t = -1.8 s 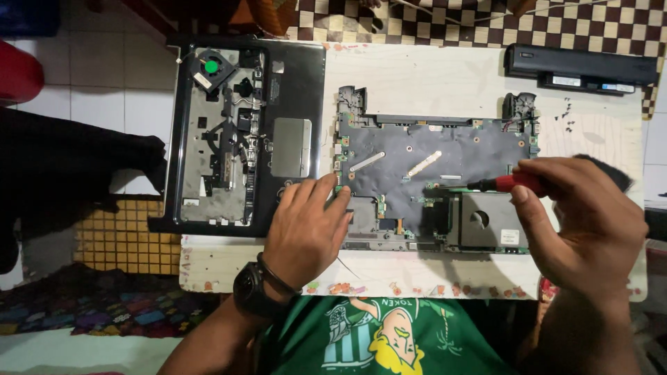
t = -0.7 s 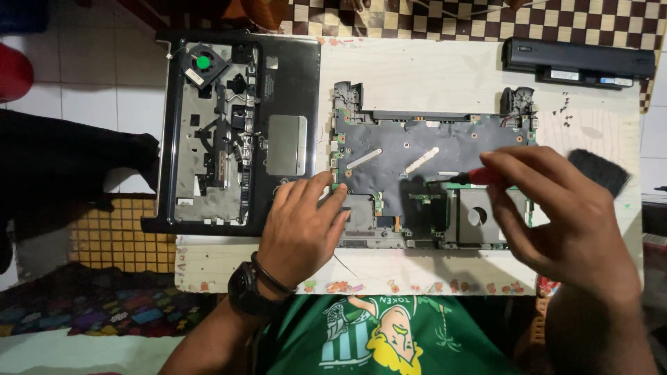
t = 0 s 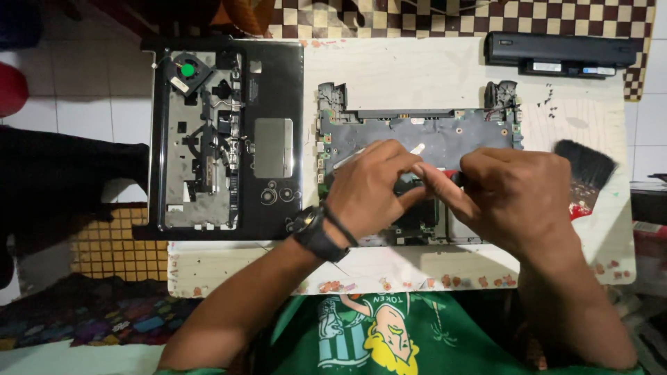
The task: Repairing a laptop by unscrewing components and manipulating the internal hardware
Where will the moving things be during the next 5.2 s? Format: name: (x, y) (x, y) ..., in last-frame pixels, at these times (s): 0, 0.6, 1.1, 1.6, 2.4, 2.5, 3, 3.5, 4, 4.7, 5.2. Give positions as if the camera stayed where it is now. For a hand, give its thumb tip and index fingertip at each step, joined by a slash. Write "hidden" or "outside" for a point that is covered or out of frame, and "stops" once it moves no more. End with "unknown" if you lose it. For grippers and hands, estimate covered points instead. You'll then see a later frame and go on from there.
red-handled screwdriver: (448, 176) (444, 173) (443, 174) (450, 175) (450, 175) (454, 177) (440, 177) (447, 174) (429, 176) stops
left hand: (428, 192)/(417, 172) (425, 178)/(437, 168) (440, 183)/(445, 165) (430, 185)/(453, 159) (443, 187)/(457, 149) (435, 180)/(459, 150) (433, 177)/(410, 179) (419, 208)/(418, 172) (425, 209)/(418, 170) (420, 205)/(416, 172) (421, 205)/(416, 170)
right hand: (421, 172)/(483, 201) (434, 179)/(472, 181) (428, 195)/(478, 191) (430, 188)/(476, 182) (443, 181)/(478, 187) (439, 184)/(492, 192) (439, 187)/(441, 173) (452, 177)/(476, 179) (437, 187)/(445, 182) (436, 185)/(450, 180) (436, 181)/(453, 177)

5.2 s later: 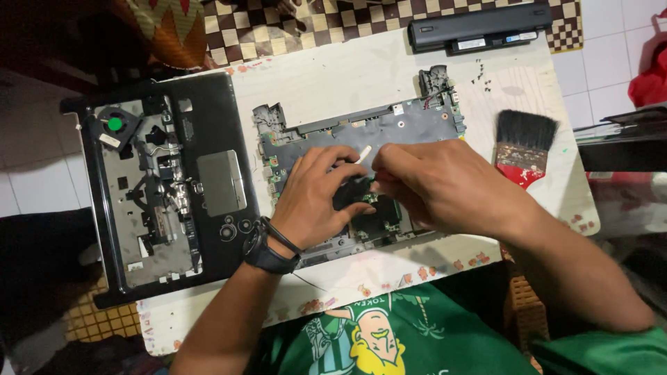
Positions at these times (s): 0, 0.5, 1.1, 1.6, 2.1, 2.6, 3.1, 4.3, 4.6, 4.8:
red-handled screwdriver: (377, 177) (378, 175) (376, 176) (388, 180) (377, 180) (374, 182) (390, 170) stops
right hand: (380, 183)/(395, 177) (380, 185)/(394, 175) (382, 186)/(393, 184) (383, 192)/(399, 175) (382, 192)/(384, 182) (374, 197)/(387, 190) (379, 183)/(382, 169) (384, 184)/(385, 170) (382, 187)/(381, 171) (378, 186)/(375, 165)

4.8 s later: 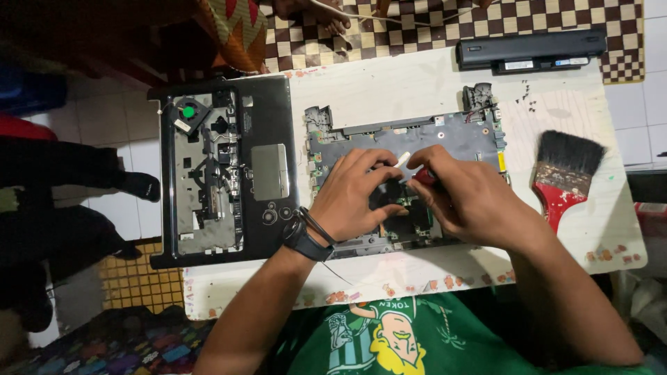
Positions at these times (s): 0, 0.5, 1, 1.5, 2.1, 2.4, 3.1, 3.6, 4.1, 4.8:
red-handled screwdriver: (423, 176) (418, 181) (420, 186) (425, 185) (430, 185) (432, 185) (431, 191) (427, 198) (430, 210) (428, 209)
laptop base with motherboard: (409, 182) (409, 182) (409, 182) (409, 182) (409, 182) (409, 182) (409, 184) (411, 194) (415, 202) (413, 206)
left hand: (405, 210)/(400, 176) (403, 210)/(400, 177) (404, 211)/(400, 178) (405, 218)/(404, 177) (392, 206)/(399, 157) (390, 144)/(386, 114) (390, 141)/(387, 123) (392, 149)/(389, 132) (393, 161)/(392, 144) (365, 199)/(360, 171)
right hand: (413, 187)/(412, 167) (416, 195)/(416, 181) (416, 198)/(413, 185) (421, 197)/(418, 182) (427, 196)/(424, 184) (425, 198)/(421, 181) (426, 199)/(420, 185) (425, 211)/(421, 194) (425, 227)/(426, 212) (423, 223)/(430, 210)

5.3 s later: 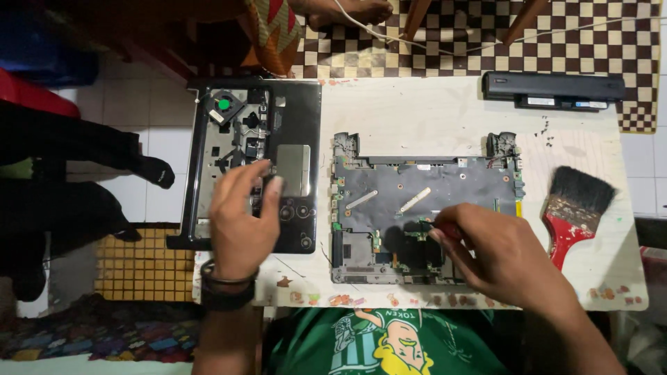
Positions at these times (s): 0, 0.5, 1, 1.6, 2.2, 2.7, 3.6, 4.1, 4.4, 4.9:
red-handled screwdriver: (444, 226) (499, 246) (498, 223) (496, 225) (490, 227) (486, 228) stops
small black hinge bracket: (251, 121) (251, 121) (248, 119) (246, 119) (320, 152) (340, 155) (348, 145) stops
left hand: (277, 184)/(267, 164) (232, 163)/(220, 149) (252, 123)/(250, 110) (254, 124)/(248, 110) (324, 166)/(323, 144) (331, 162)/(350, 150) (345, 141)/(343, 152) (346, 137)/(338, 152) (345, 142)/(341, 153) (345, 139)/(337, 159)
right hand: (438, 239)/(441, 229) (496, 259)/(497, 237) (504, 242)/(510, 232) (501, 241)/(506, 230) (497, 243)/(499, 232) (491, 244)/(491, 233) stops

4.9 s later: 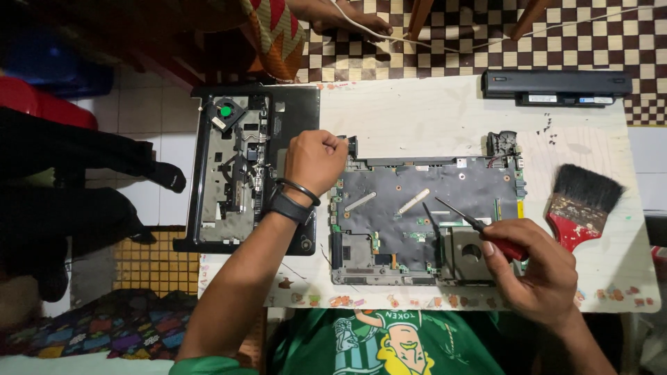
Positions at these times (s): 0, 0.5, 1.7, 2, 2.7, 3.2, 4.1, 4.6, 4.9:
red-handled screwdriver: (483, 227) (481, 228) (482, 228) (482, 228) (494, 226) (636, 174) (610, 152) (614, 156) (575, 201)
tiny screw: hidden hidden hidden hidden hidden hidden hidden (561, 136) (498, 169)
left hand: (345, 141)/(338, 161) (344, 143)/(338, 161) (347, 151)/(348, 141) (347, 150)/(347, 140) (352, 152)/(350, 147) (347, 150)/(351, 148) (348, 150)/(347, 135) (352, 150)/(348, 133) (409, 193)/(410, 177)
right hand: (487, 246)/(489, 233) (487, 246)/(488, 234) (487, 246)/(488, 233) (488, 245)/(489, 233) (499, 243)/(501, 230) (643, 180)/(656, 172) (616, 151)/(619, 147) (622, 157)/(627, 152) (586, 211)/(594, 198)

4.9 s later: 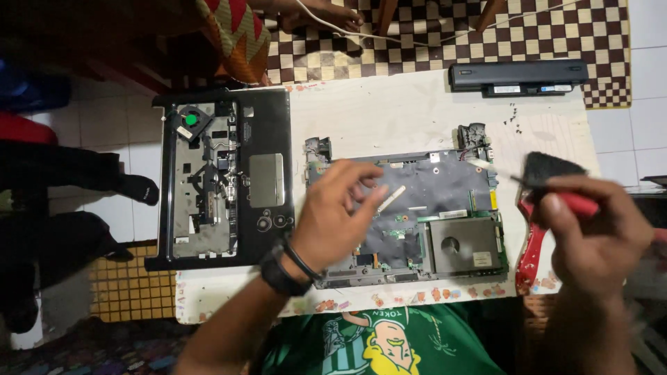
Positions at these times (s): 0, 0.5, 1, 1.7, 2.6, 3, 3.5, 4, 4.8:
red-handled screwdriver: (542, 187) (487, 240) (479, 262) (456, 296) (428, 272) (453, 250) (343, 121) (328, 116) (321, 118)
tiny screw: (469, 160) (409, 219) (383, 215) (380, 256) (371, 234) (375, 209) (311, 146) (311, 143) hidden
left hand: (383, 191)/(383, 175) (412, 231)/(406, 213) (375, 224)/(378, 214) (373, 260)/(377, 256) (363, 241)/(373, 235) (362, 226)/(372, 199) (321, 192)/(317, 176) (313, 185)/(312, 175) (296, 161)/(288, 148)
right hand: (552, 196)/(559, 183) (504, 256)/(507, 236) (505, 284)/(501, 263) (477, 324)/(477, 301) (444, 305)/(442, 275) (466, 277)/(481, 245) (332, 127)/(342, 117) (320, 121)/(324, 111) (314, 127)/(322, 116)

